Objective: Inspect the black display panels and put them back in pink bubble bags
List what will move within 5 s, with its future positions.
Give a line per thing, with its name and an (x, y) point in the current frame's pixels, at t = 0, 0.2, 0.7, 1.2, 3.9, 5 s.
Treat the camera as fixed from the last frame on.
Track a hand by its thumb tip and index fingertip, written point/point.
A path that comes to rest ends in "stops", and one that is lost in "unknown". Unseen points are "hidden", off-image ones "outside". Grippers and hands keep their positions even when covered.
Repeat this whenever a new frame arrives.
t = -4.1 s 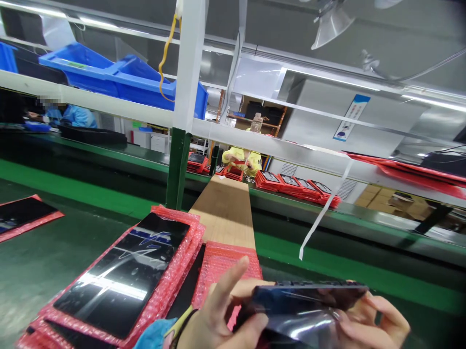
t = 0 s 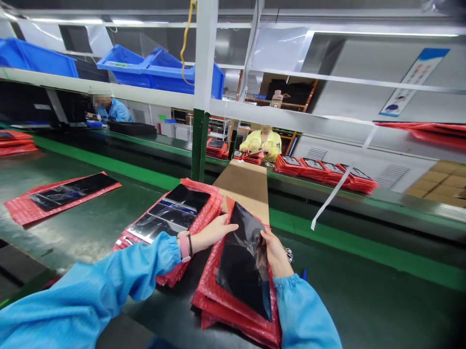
black display panel: (245, 260) (231, 261) (171, 220) hidden (167, 210) (167, 210)
pink bubble bag: (237, 276) (231, 269) (173, 226) hidden (169, 214) (169, 214)
black display panel: hidden hidden (240, 267) (240, 267) (282, 220) (255, 197)
left hand: (239, 228)/(235, 222) (230, 226)/(229, 217) (177, 197)/(182, 189) unknown
right hand: (260, 225)/(257, 222) (266, 227)/(265, 223) (285, 244)/(284, 244) (269, 255)/(270, 263) unknown

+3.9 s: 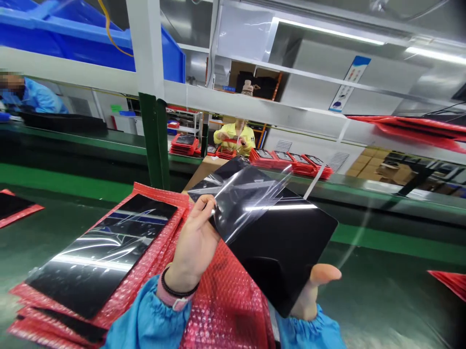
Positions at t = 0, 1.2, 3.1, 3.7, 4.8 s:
black display panel: (266, 231) (233, 207) (227, 246) (235, 259) (243, 254)
left hand: (213, 201)/(211, 199) (171, 192)/(172, 193) (195, 200)/(192, 207) (198, 205)/(206, 222) (216, 232)/(219, 235)

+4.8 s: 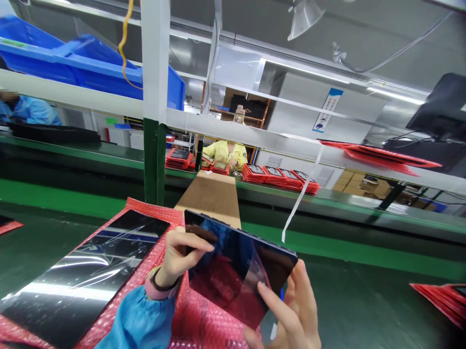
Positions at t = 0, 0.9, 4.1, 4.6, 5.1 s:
black display panel: (234, 269) (286, 268) (257, 295) (278, 287) (283, 286)
left hand: (209, 247)/(212, 250) (239, 294)/(224, 274) (216, 243)/(217, 209) (241, 338)/(253, 235) outside/(257, 239)
right hand: (248, 310)/(263, 287) (317, 273)/(323, 289) (266, 239)/(267, 238) (297, 240)/(297, 242) (300, 244)/(295, 243)

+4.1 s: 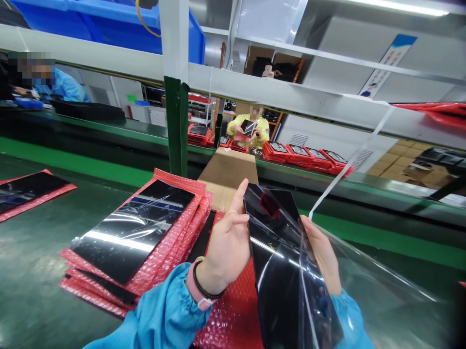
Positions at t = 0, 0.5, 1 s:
black display panel: (290, 269) (320, 267) (327, 267)
left hand: (249, 215)/(247, 182) (288, 314)/(297, 210) outside/(304, 216)
right hand: (297, 218)/(298, 217) (340, 222)/(339, 224) (344, 227)/(337, 225)

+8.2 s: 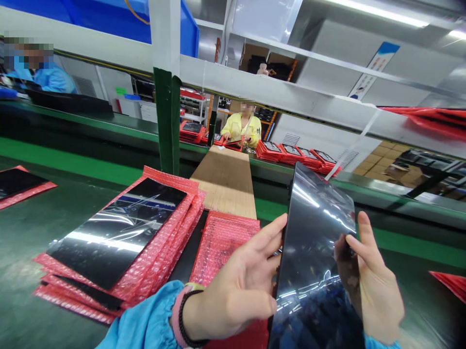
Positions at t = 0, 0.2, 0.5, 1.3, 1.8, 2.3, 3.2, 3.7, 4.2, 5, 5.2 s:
black display panel: (317, 262) (316, 262) (306, 269) (232, 189) (230, 187) (228, 188) (260, 202) (248, 200) (248, 201) (244, 201) (248, 203)
white sticker strip: (354, 145) (354, 145) (354, 145) (354, 145) (350, 168) (338, 171) (335, 168) stops
left hand: (291, 317)/(289, 214) (295, 313)/(290, 214) (265, 262)/(267, 205) (212, 200)/(208, 166) (214, 203)/(207, 164) (213, 201)/(204, 166) (240, 217)/(219, 187) (238, 220)/(206, 181) (237, 223)/(212, 180) (240, 226)/(222, 186) (245, 232)/(224, 193)
right hand: (341, 232)/(361, 216) (341, 231)/(360, 216) (356, 222)/(341, 211) (304, 215)/(301, 214) (305, 214)/(301, 215) (299, 205)/(295, 207) (252, 240)/(253, 251) (244, 246)/(241, 251) (246, 253)/(241, 252) (256, 254)/(249, 250) (255, 247)/(258, 229)

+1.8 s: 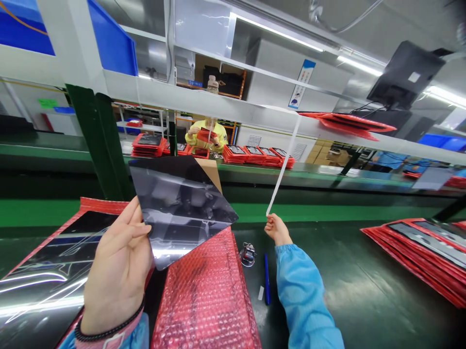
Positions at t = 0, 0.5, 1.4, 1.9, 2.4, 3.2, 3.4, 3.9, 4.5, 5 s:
black display panel: (179, 206) (178, 207) (211, 215) (194, 218) (189, 221) (182, 223) (185, 224) (202, 233) (199, 291) (199, 293)
pink bubble bag: (206, 296) (206, 296) (206, 296) (206, 296) (206, 296) (206, 296) (206, 296) (206, 296) (206, 296) (195, 323)
left hand: (158, 230)/(150, 187) (158, 227)/(147, 188) (189, 236)/(171, 206) (181, 243)/(151, 205) (179, 248)/(152, 204) (181, 251)/(157, 212) (187, 255)/(159, 220) (195, 257)/(180, 218) (173, 292)/(182, 275) (175, 288)/(170, 270)
right hand: (269, 209)/(266, 210) (262, 202)/(260, 204) (200, 259)/(202, 270) (191, 269)/(187, 276) (197, 275)/(188, 276) (206, 272)/(198, 271) (207, 264)/(206, 246) (224, 253)/(233, 235) (234, 285)/(237, 281) (227, 277)/(237, 279)

